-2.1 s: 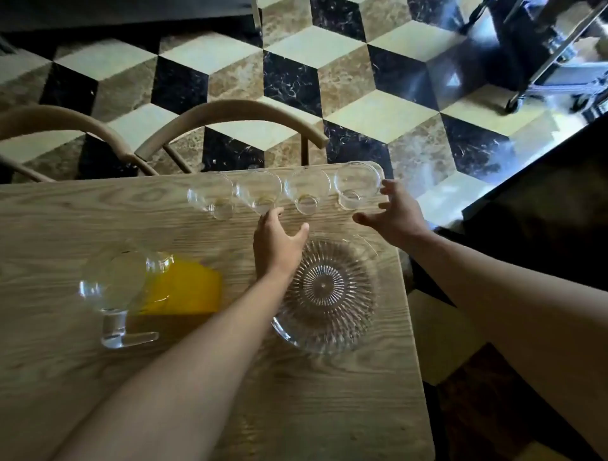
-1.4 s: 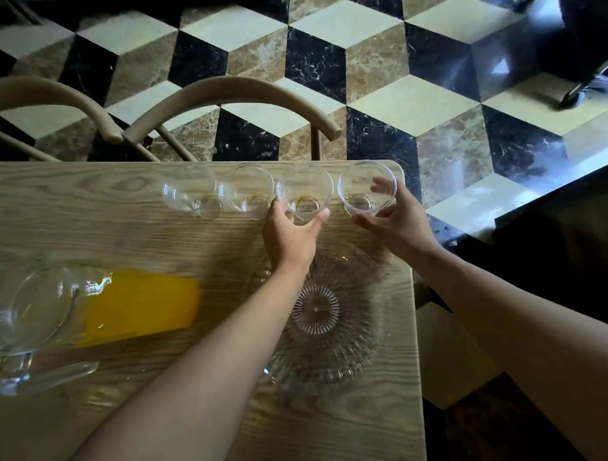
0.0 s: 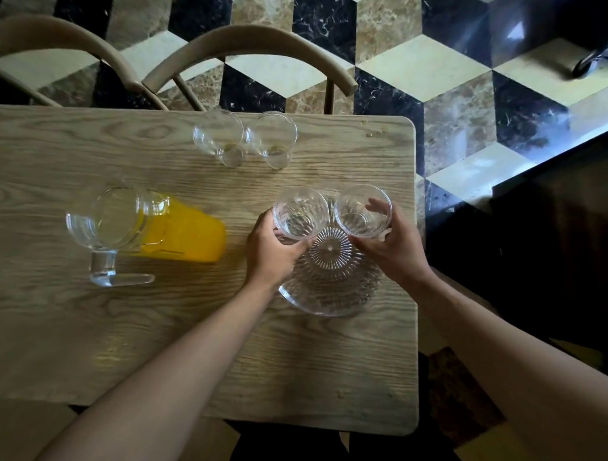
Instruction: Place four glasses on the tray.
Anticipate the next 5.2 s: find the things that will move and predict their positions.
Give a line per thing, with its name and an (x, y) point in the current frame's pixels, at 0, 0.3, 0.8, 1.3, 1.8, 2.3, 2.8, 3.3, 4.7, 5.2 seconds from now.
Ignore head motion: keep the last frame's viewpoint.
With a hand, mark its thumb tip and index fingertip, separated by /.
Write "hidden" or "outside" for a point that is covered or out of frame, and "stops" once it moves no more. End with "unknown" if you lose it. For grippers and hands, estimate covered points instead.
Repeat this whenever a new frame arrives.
clear glass cup: (273, 139) (273, 139) (273, 139) (273, 139) (273, 139) (273, 139) (275, 143) (265, 92) (361, 269) (362, 272)
clear glass cup: (220, 136) (220, 136) (220, 136) (220, 136) (220, 136) (220, 136) (225, 142) (164, 82) (288, 280) (299, 274)
left hand: (314, 238)/(284, 209) (316, 242)/(286, 208) (312, 251)/(274, 210) (304, 252)/(247, 203) (180, 53)/outside (211, 184)/(197, 127) (231, 178)/(224, 138) (190, 126)/(175, 83) (302, 299)/(280, 251) (305, 293)/(284, 250)
right hand: (349, 239)/(371, 202) (350, 242)/(371, 204) (351, 253)/(376, 205) (353, 228)/(396, 162) (275, 149)/(302, 79) (297, 173)/(299, 122) (294, 176)/(285, 135) (275, 136)/(280, 84) (350, 293)/(372, 254) (352, 297)/(373, 257)

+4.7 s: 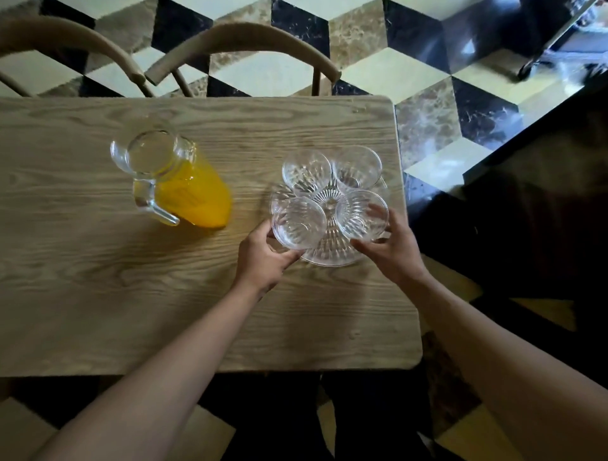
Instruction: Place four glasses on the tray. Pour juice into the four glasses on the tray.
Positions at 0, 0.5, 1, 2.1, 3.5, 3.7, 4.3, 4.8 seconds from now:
glass pitcher with handle: (177, 178) (177, 178) (177, 178) (177, 178) (181, 202) (198, 218) (347, 284) (429, 273)
left hand: (309, 251)/(285, 212) (310, 251)/(288, 214) (306, 253)/(281, 213) (178, 262)/(150, 231) (217, 244)/(186, 211) (240, 263)/(198, 227) (378, 322)/(318, 273) (436, 320)/(389, 274)
right hand: (352, 243)/(368, 207) (355, 247)/(370, 211) (361, 250)/(382, 207) (169, 221)/(174, 207) (198, 202)/(197, 228) (221, 213)/(223, 248) (407, 278)/(401, 312) (485, 281)/(470, 306)

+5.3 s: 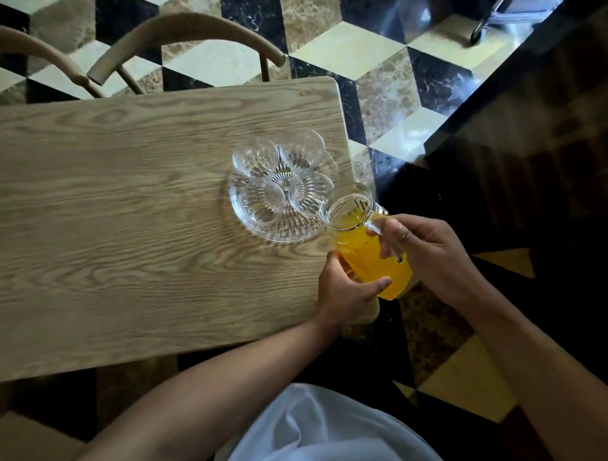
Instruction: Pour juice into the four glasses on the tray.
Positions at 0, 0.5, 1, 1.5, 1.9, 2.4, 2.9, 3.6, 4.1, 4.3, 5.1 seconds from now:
glass pitcher with handle: (367, 240) (363, 233) (366, 228) (372, 228) (372, 223) (374, 221) (377, 221) (378, 218) (378, 219) (380, 217) (377, 192)
left hand: (389, 278)/(353, 253) (395, 269)/(361, 251) (399, 268)/(372, 251) (411, 264)/(383, 251) (412, 260)/(385, 254) (415, 257)/(391, 256) (421, 255)/(395, 255) (421, 249)/(394, 249) (421, 253)/(398, 251) (422, 252)/(398, 249) (416, 222)/(377, 224)
right hand: (387, 221)/(379, 246) (372, 200)/(366, 226) (360, 189)/(356, 211) (357, 181)/(351, 203) (351, 178)/(349, 201) (349, 174)/(349, 197) (350, 173)/(351, 196) (347, 168)/(350, 195) (345, 167)/(349, 195) (347, 165)/(351, 193) (364, 137)/(362, 167)

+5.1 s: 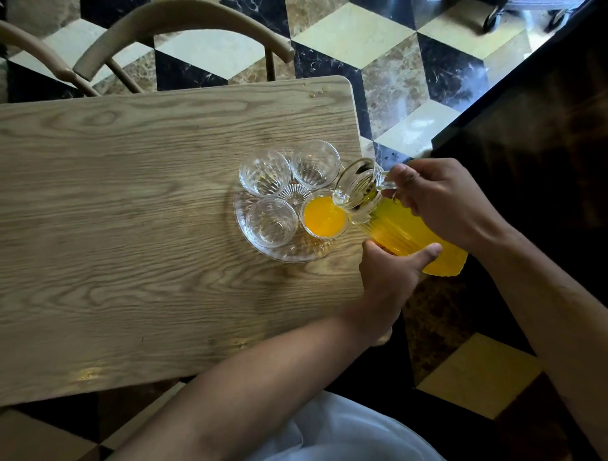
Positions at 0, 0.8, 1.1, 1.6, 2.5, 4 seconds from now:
glass pitcher with handle: (403, 222) (402, 169) (397, 164) (394, 162) (395, 162) (368, 153)
left hand: (439, 247)/(393, 243) (438, 179)/(403, 194) (434, 179)/(403, 188) (432, 173)/(407, 187) (433, 167)/(406, 192) (412, 152)/(381, 177)
right hand: (392, 162)/(388, 194) (369, 112)/(373, 143) (356, 115)/(363, 143) (345, 120)/(357, 147) (337, 117)/(351, 144) (317, 101)/(329, 131)

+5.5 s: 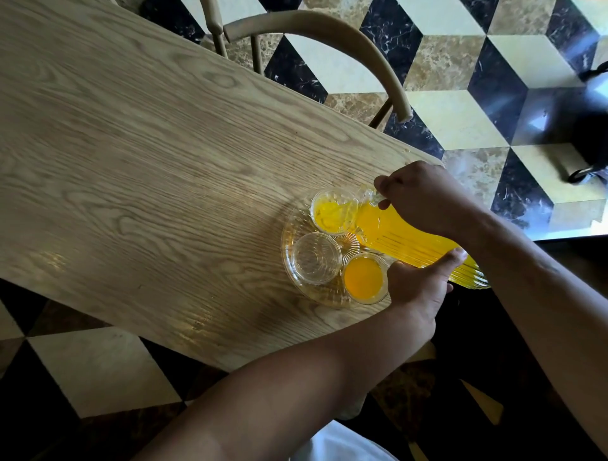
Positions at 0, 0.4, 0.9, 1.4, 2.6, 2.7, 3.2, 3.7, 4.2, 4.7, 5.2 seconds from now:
glass pitcher with handle: (418, 240) (419, 241) (422, 242) (424, 243) (406, 290) stops
right hand: (376, 177)/(380, 206) (379, 175)/(382, 204) (382, 178)/(389, 208) (387, 178)/(386, 205) (360, 231)/(364, 257) (355, 232)/(360, 258) (351, 231)/(358, 256) (345, 227)/(354, 252) (342, 224)/(355, 250) (340, 224)/(354, 245) (335, 226)/(350, 245)

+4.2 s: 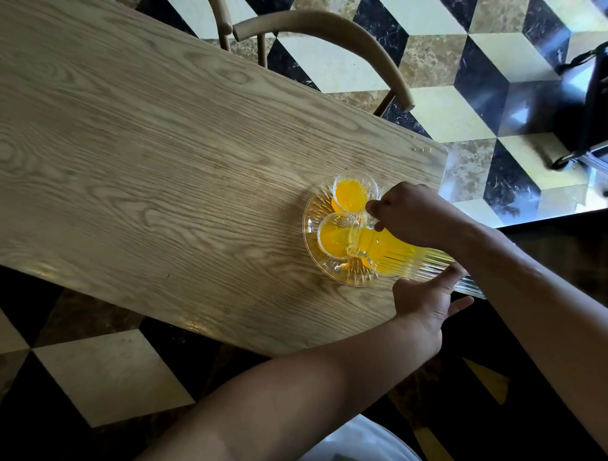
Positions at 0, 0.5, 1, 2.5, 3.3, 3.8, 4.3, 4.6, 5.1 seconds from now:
glass pitcher with handle: (425, 257) (425, 255) (427, 256) (441, 273) (295, 181) (226, 110) (257, 145) stops
right hand: (366, 200)/(378, 225) (364, 201)/(376, 221) (359, 203)/(373, 221) (441, 205)/(436, 232) (352, 108)/(318, 137) (235, 145)/(230, 152) (243, 191)/(244, 173) (244, 189)/(248, 171) (263, 192)/(274, 174)

